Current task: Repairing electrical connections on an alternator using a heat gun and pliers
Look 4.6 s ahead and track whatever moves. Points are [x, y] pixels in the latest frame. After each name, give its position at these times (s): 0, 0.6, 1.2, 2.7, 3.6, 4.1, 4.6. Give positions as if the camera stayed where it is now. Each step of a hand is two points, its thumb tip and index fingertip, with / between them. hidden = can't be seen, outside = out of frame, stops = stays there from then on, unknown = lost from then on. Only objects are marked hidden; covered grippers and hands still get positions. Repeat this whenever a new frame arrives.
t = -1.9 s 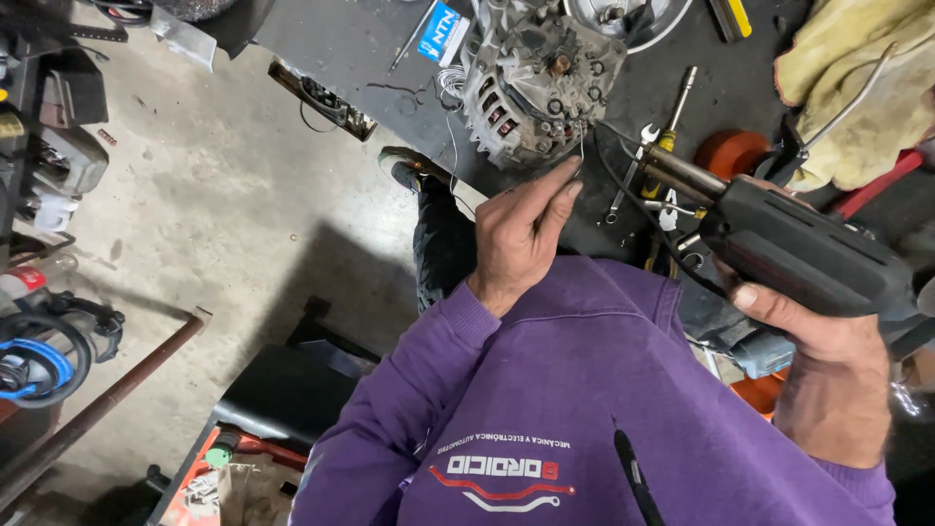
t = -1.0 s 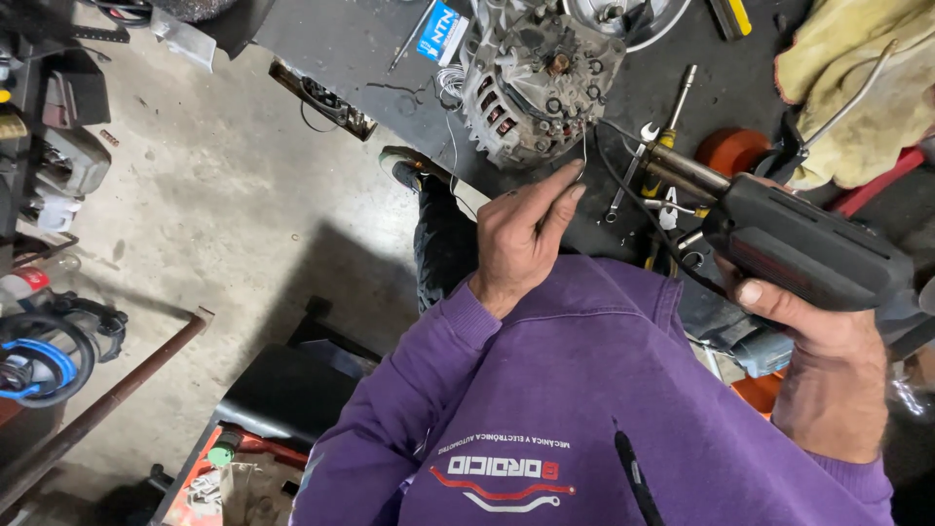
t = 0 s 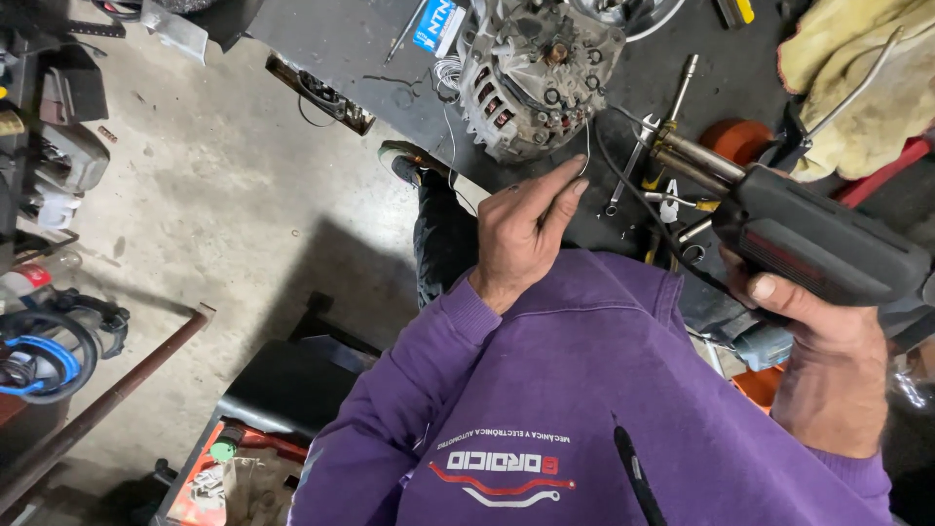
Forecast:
right hand: [760, 287]/[766, 193] [748, 281]/[759, 190] [750, 284]/[754, 195] [760, 283]/[745, 206] [777, 284]/[743, 226] [769, 281]/[747, 205] [770, 273]/[743, 223]

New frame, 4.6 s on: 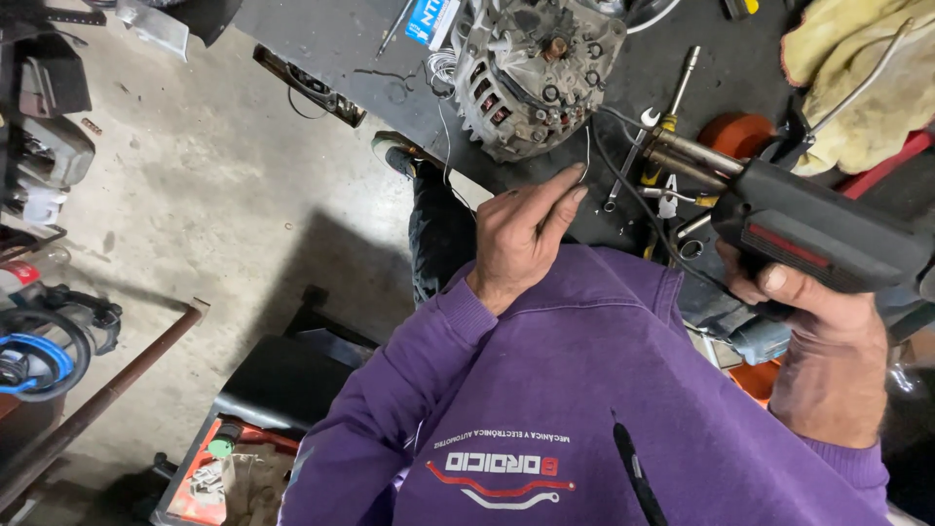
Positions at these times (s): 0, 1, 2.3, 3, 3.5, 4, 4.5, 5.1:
black soldering gun: [815, 226] [822, 221] [821, 230] [843, 235] [824, 213] [826, 214] [830, 205] [849, 175]
thin silver solder wire: [587, 164] [584, 161] [577, 157] [585, 182] [579, 182] [583, 181] [581, 175] [559, 189]
left hand: [580, 192]/[578, 168] [575, 191]/[576, 167] [568, 185]/[568, 161] [576, 207]/[578, 190] [570, 207]/[570, 193] [572, 206]/[575, 192] [571, 200]/[571, 185] [683, 272]/[687, 234]
right hand: [771, 278]/[744, 225] [771, 266]/[754, 203] [757, 276]/[762, 217] [782, 282]/[765, 262] [772, 264]/[752, 207] [775, 263]/[753, 221] [776, 253]/[754, 213] [787, 229]/[797, 225]

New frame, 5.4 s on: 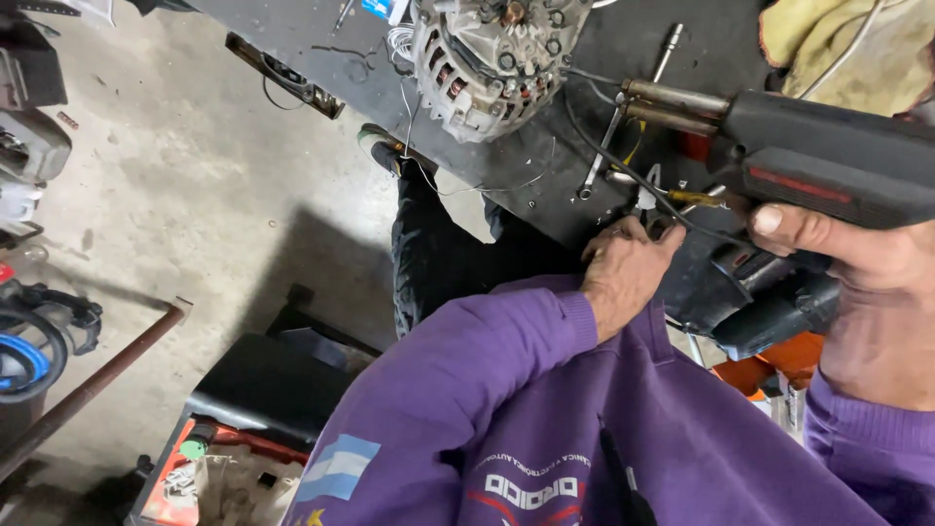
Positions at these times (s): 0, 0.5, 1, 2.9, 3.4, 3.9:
black soldering gun: [818, 156] [821, 147] [832, 161] [843, 155] hidden hidden
yellow and black handled pliers: [644, 206] [549, 256] [561, 240] [575, 150] [581, 155] [585, 156]
left hand: [643, 244]/[658, 235] [533, 320]/[537, 259] [591, 286]/[588, 292] [599, 161]/[607, 194] [603, 164]/[610, 199] [659, 170]/[644, 180]
right hand: [755, 210]/[785, 238] [768, 202]/[732, 176] [776, 220]/[763, 208] [807, 217]/[767, 196] unknown

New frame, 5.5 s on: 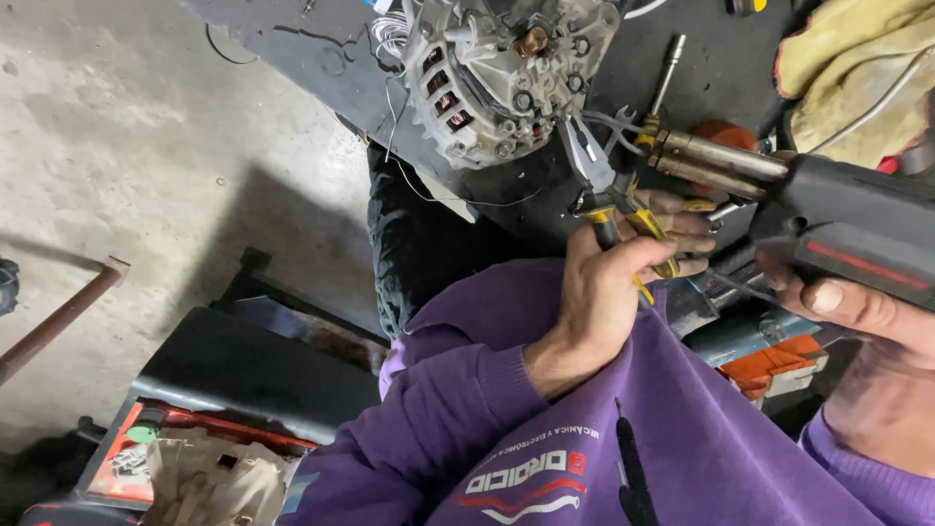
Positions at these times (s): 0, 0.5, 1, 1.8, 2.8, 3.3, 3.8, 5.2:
black soldering gun: [855, 226] hidden hidden [847, 252] [838, 248] [834, 252] stops
thin silver solder wire: [519, 200] [519, 200] [519, 200] [519, 200] [519, 200] [519, 200] [519, 200] [531, 216]
yellow and black handled pliers: [608, 196] [607, 197] [607, 204] [498, 248] [488, 260] [487, 261] [538, 229] [543, 215]
left hand: [674, 242]/[681, 213] [666, 261]/[670, 230] [656, 279]/[656, 256] [503, 278]/[491, 250] [490, 288]/[477, 260] [492, 288]/[475, 257] [540, 264]/[525, 215] [522, 247]/[514, 229]

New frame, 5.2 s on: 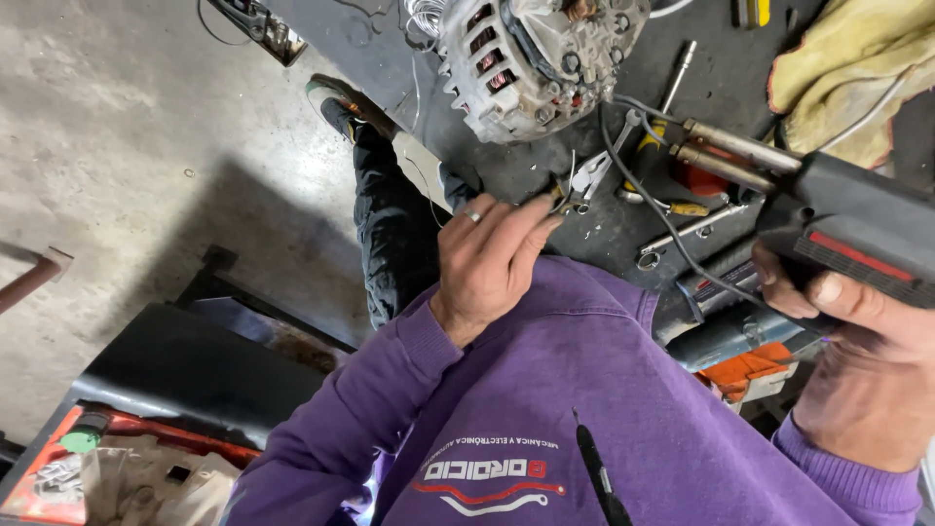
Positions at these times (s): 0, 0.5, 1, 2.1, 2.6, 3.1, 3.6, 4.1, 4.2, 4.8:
thin silver solder wire: [570, 183] [587, 174] [597, 152] [609, 136] [606, 137] [599, 133] stops
left hand: [556, 216]/[548, 198] [577, 207]/[565, 195] [575, 196]/[579, 181] [585, 175]/[595, 156] [584, 176]/[594, 161] [580, 176]/[591, 159] [579, 169]/[588, 153] [580, 168]/[589, 152] stops
right hand: [826, 285]/[792, 244] [824, 287]/[795, 248] [831, 287]/[792, 225] [834, 284]/[795, 239] [837, 283]/[783, 232] [838, 283]/[780, 230] [836, 284]/[784, 230] [839, 284]/[779, 231] [839, 285]/[776, 234] [842, 283]/[785, 228]

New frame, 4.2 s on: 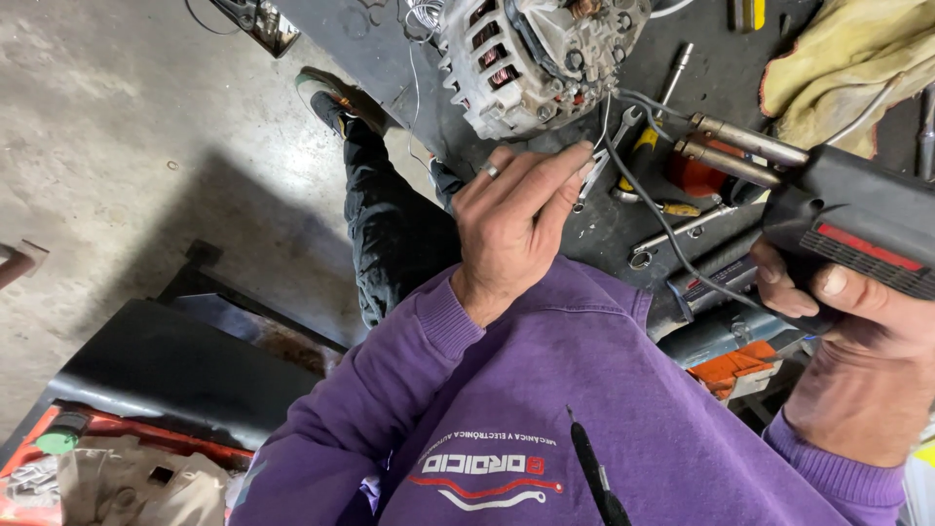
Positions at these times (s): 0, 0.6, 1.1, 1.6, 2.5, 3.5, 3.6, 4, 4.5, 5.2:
thin silver solder wire: [605, 127] [606, 126] [605, 126] [604, 125] [605, 122] [599, 125] [601, 126] [605, 129] [609, 130] [608, 149]
left hand: [580, 167]/[589, 149] [580, 164]/[590, 145] [581, 163]/[591, 145] [580, 163]/[589, 145] [583, 158]/[590, 139] [586, 162]/[585, 143] [588, 164]/[589, 145] [592, 164]/[594, 149] [595, 165]/[595, 149] [593, 183]/[592, 171]
right hand: [831, 284]/[769, 234] [834, 282]/[778, 228] [834, 281]/[776, 229] [834, 283]/[802, 187] [833, 287]/[813, 170] [825, 278]/[779, 208] [826, 281]/[810, 164] [830, 280]/[788, 203] [836, 285]/[777, 227] [837, 281]/[784, 223]

